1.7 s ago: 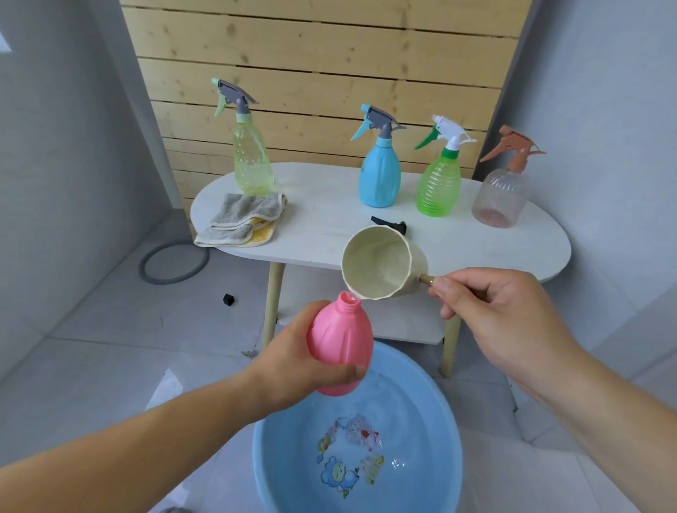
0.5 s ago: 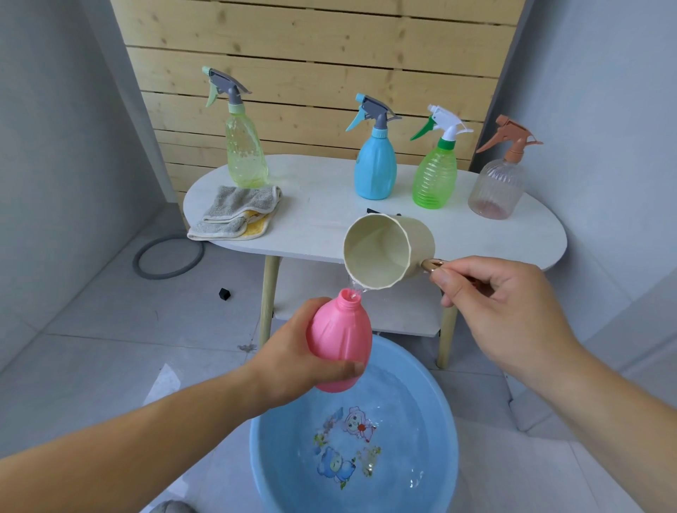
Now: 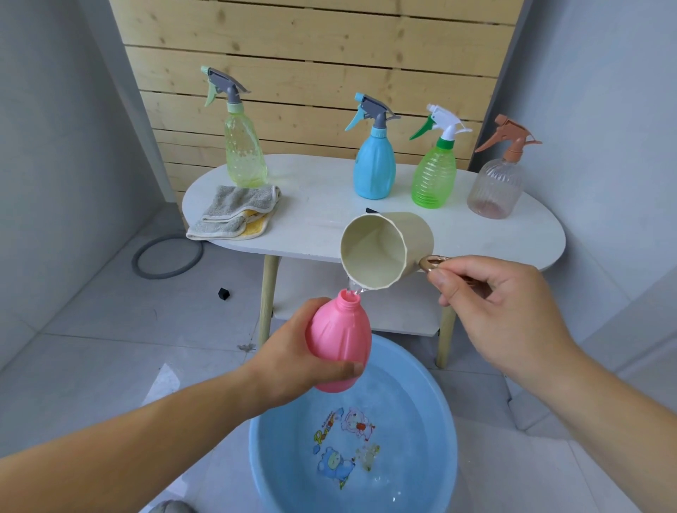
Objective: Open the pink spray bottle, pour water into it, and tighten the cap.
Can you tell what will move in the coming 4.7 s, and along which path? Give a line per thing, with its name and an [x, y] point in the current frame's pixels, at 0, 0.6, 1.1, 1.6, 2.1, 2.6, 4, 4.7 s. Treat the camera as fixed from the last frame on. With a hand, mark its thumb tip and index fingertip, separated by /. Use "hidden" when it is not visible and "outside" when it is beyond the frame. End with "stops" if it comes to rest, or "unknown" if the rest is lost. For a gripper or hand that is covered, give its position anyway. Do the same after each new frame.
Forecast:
pink spray bottle: [338, 343] [339, 343] [339, 343] [339, 344] [339, 344] [339, 346] [328, 362] [327, 365]
cream mug with metal ring handle: [387, 250] [387, 247] [386, 247] [386, 247] [383, 247] [383, 246] [381, 353] [374, 385]
left hand: [359, 372]/[341, 306] [359, 372]/[341, 306] [358, 373]/[341, 307] [359, 373]/[341, 308] [360, 373]/[341, 308] [360, 375]/[342, 310] [348, 393]/[333, 324] [341, 396]/[330, 338]
right hand: [432, 273]/[425, 281] [432, 274]/[425, 279] [430, 276]/[421, 279] [432, 276]/[420, 280] [429, 279]/[417, 276] [430, 279]/[426, 285] [400, 349]/[404, 368] [388, 386]/[398, 400]

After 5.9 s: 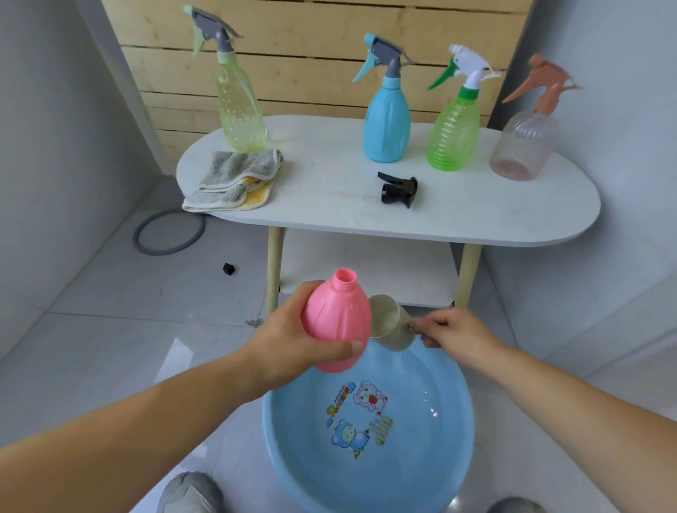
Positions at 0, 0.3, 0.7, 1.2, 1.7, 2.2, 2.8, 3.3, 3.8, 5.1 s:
pink spray bottle: [337, 322] [333, 313] [346, 326] [354, 330] [354, 334] [355, 335] [354, 336] [355, 337] [354, 338] [360, 325]
cream mug with metal ring handle: [390, 323] [407, 264] [402, 231] [405, 236] [410, 232] [412, 229] [411, 226] [410, 227] [406, 230] [453, 263]
left hand: [360, 355]/[341, 287] [358, 351]/[337, 276] [371, 361]/[349, 287] [379, 362]/[357, 290] [376, 365]/[357, 296] [378, 366]/[357, 298] [377, 367]/[358, 300] [377, 367]/[358, 300] [376, 367]/[357, 299] [385, 358]/[363, 288]
right hand: [410, 319]/[414, 336] [459, 265]/[466, 302] [477, 242]/[476, 275] [468, 252]/[468, 275] [470, 252]/[465, 267] [471, 253]/[466, 264] [471, 256]/[463, 262] [472, 261]/[457, 262] [465, 264]/[455, 268] [501, 296]/[501, 304]

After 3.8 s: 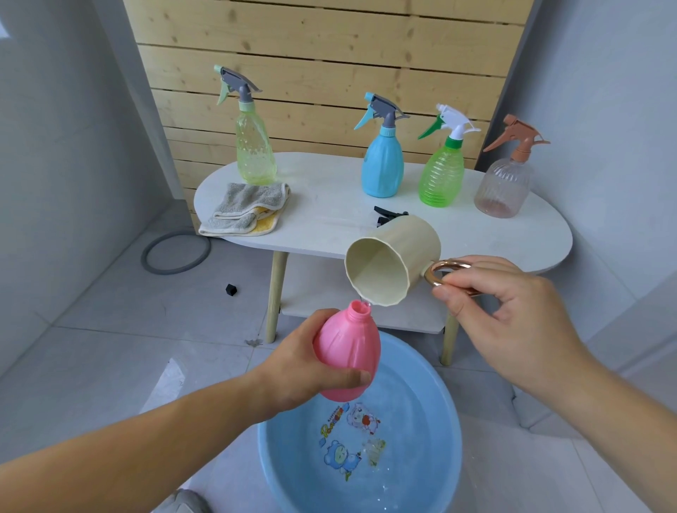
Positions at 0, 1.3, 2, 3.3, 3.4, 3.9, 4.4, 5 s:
pink spray bottle: [348, 352] [354, 341] [389, 300] [384, 288] [370, 288] [331, 279] [336, 292] [363, 299]
cream mug with metal ring handle: [392, 259] [434, 289] [481, 229] [499, 219] stops
black spray head: [389, 216] [389, 216] [389, 216] [397, 219] [395, 220] [401, 207] [445, 151] [367, 206]
left hand: [366, 379]/[352, 318] [374, 370]/[357, 309] [413, 322]/[392, 272] [406, 309]/[386, 261] [392, 309]/[372, 261] [354, 298]/[334, 253] [359, 315]/[339, 262] [387, 320]/[366, 265]
right hand: [440, 288]/[433, 291] [474, 318]/[476, 325] [537, 222]/[529, 233] [400, 213]/[401, 216] [385, 224]/[388, 217] [383, 217]/[391, 215] [423, 201]/[426, 170] [377, 237]/[358, 222]

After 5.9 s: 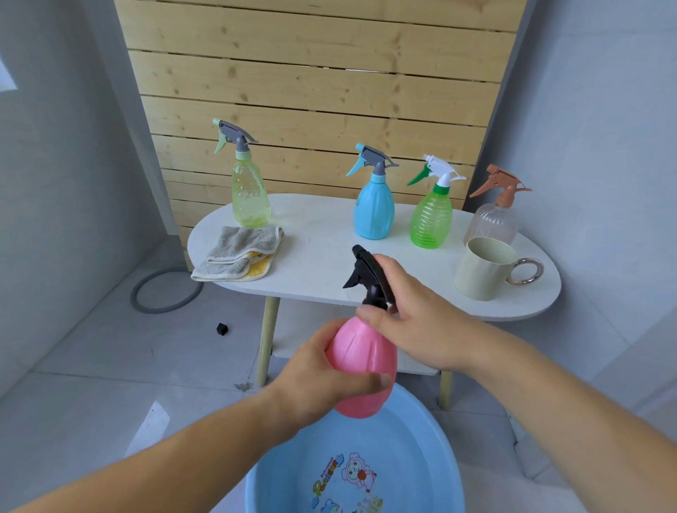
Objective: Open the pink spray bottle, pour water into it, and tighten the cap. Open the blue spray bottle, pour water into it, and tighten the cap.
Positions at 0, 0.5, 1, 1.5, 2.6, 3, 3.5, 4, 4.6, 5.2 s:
pink spray bottle: [362, 366] [353, 356] [358, 357] [359, 356] [355, 347] [338, 267] [320, 205] stops
black spray head: [369, 277] [368, 275] [389, 288] [374, 294] [357, 264] [327, 184] [316, 146] [308, 155] stops
blue spray bottle: [374, 209] [374, 209] [374, 209] [374, 209] [374, 209] [374, 209] [374, 209] [374, 209] [372, 209] [370, 255]
gray spray head with blue trigger: [373, 159] [373, 159] [373, 159] [373, 159] [373, 159] [373, 159] [373, 159] [373, 159] [374, 159] [406, 180]
left hand: [390, 385]/[367, 327] [379, 371]/[357, 317] [385, 375]/[361, 319] [386, 375]/[365, 321] [384, 365]/[354, 308] [357, 292]/[332, 242] [326, 219]/[314, 186] [325, 221]/[309, 195] [338, 230]/[332, 223] [381, 275]/[359, 224]
right hand: [359, 305]/[354, 267] [361, 298]/[355, 244] [367, 292]/[366, 267] [377, 305]/[359, 265] [362, 292]/[364, 258] [357, 226]/[372, 205] [346, 195]/[329, 193] [334, 200]/[324, 211] [358, 190]/[379, 192] [384, 212]/[386, 230]

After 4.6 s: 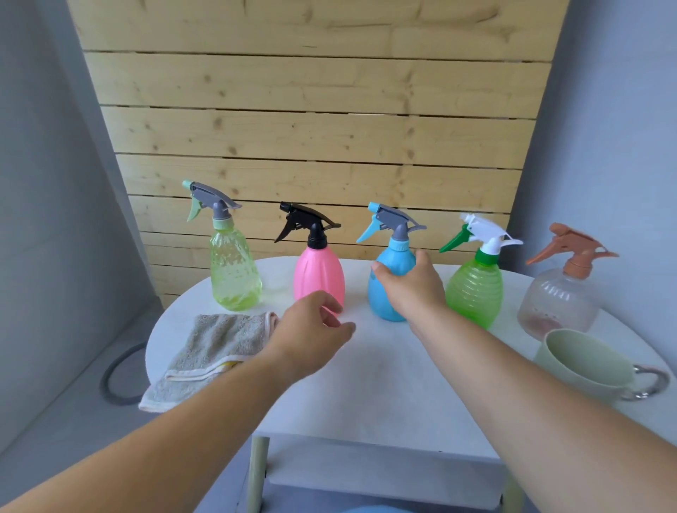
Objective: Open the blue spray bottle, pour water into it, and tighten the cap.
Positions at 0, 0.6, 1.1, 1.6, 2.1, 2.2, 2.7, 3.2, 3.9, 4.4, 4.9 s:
cream mug with metal ring handle: [582, 370] [582, 370] [582, 370] [582, 370] [582, 370] [582, 370] [582, 370] [582, 370] [582, 370] [582, 370] [566, 375]
blue spray bottle: [392, 281] [406, 385] outside outside outside outside outside outside outside outside outside
gray spray head with blue trigger: [392, 220] [459, 279] [563, 397] [535, 384] [520, 390] [519, 389] [503, 394] [503, 313] [417, 368] [425, 365] [425, 365]
left hand: [350, 321]/[340, 310] [435, 443]/[386, 338] outside outside outside [405, 511]/outside outside outside outside/[352, 491] outside/[416, 492] outside
right hand: [374, 261]/[401, 260] [434, 334]/[434, 352] outside/[522, 432] [535, 456]/[509, 417] [514, 455]/[507, 426] [514, 455]/[506, 426] [499, 458]/[498, 433] [492, 351]/[514, 332] [414, 362]/[441, 382] [578, 332]/[564, 342] [641, 385]/[638, 362]

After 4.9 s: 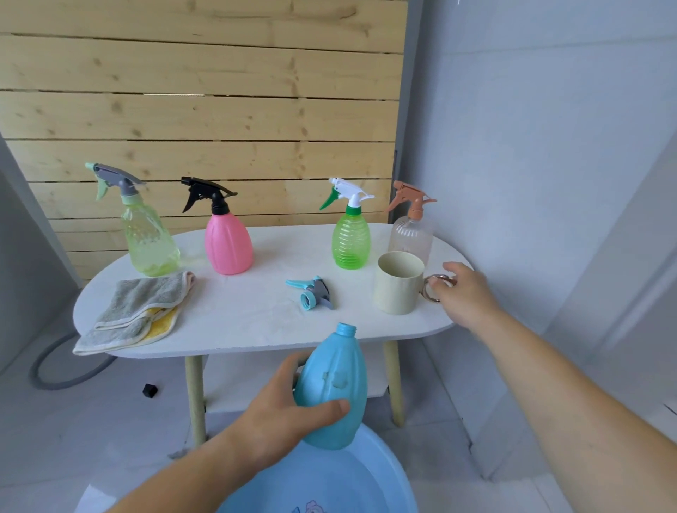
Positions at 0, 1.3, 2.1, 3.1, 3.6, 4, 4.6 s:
cream mug with metal ring handle: [399, 282] [322, 492] [323, 481] [290, 434] [271, 387] [253, 390] [266, 381]
blue spray bottle: [332, 389] outside outside [232, 475] [244, 457] [255, 451] [256, 456]
left hand: [347, 412]/[328, 360] outside/[257, 499] outside/[250, 508] outside/[219, 437] [262, 506]/[243, 417] [276, 500]/[255, 415] [278, 503]/[254, 414]
right hand: [434, 279]/[441, 267] [342, 489]/outside [337, 509]/[342, 511] [339, 424]/[342, 447] [354, 371]/[358, 399] [338, 381]/[332, 361] [346, 367]/[332, 359]

